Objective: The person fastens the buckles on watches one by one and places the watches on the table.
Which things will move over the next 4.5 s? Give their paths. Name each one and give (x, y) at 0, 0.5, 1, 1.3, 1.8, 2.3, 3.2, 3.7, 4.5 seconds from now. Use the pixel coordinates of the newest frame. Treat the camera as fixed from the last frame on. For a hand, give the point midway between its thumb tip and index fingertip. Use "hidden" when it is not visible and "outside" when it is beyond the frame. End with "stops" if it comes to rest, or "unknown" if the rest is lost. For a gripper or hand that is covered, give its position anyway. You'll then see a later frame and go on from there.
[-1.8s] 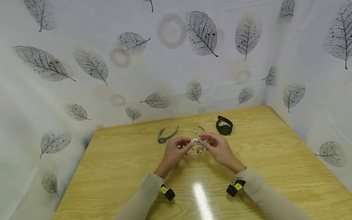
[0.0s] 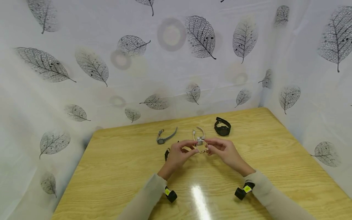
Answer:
silver metal-band watch: (202, 145) (205, 147) (208, 149) stops
left hand: (198, 147) (202, 147) (205, 149) (206, 149) (206, 149) (207, 149) (206, 148) (199, 150) (178, 147)

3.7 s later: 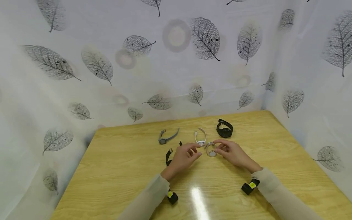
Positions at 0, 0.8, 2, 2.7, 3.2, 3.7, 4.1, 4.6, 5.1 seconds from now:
black watch with silver caseback: (171, 158) (171, 158) (171, 158) (171, 158) (170, 158) (170, 155) (170, 150) (169, 148) (171, 148)
left hand: (202, 151) (180, 148) (164, 144) (166, 145) (166, 147) (165, 145) (166, 142) stops
right hand: (213, 147) (206, 141) (183, 143) (179, 146) (180, 147) (180, 148) (179, 145) (178, 142) (179, 140)

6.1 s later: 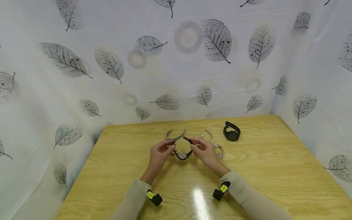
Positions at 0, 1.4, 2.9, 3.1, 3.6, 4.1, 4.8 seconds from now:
left hand: (175, 144) (178, 146) (181, 149) (181, 149) (180, 146) (180, 148) (183, 149)
right hand: (190, 142) (186, 145) (184, 148) stops

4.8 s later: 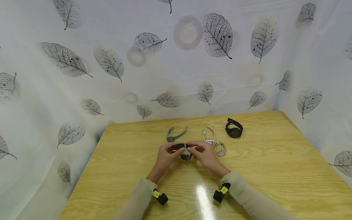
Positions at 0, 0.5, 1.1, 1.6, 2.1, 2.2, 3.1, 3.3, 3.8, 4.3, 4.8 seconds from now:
left hand: (184, 147) (182, 146) (182, 147) (183, 147) (184, 149) (184, 150) (187, 154) stops

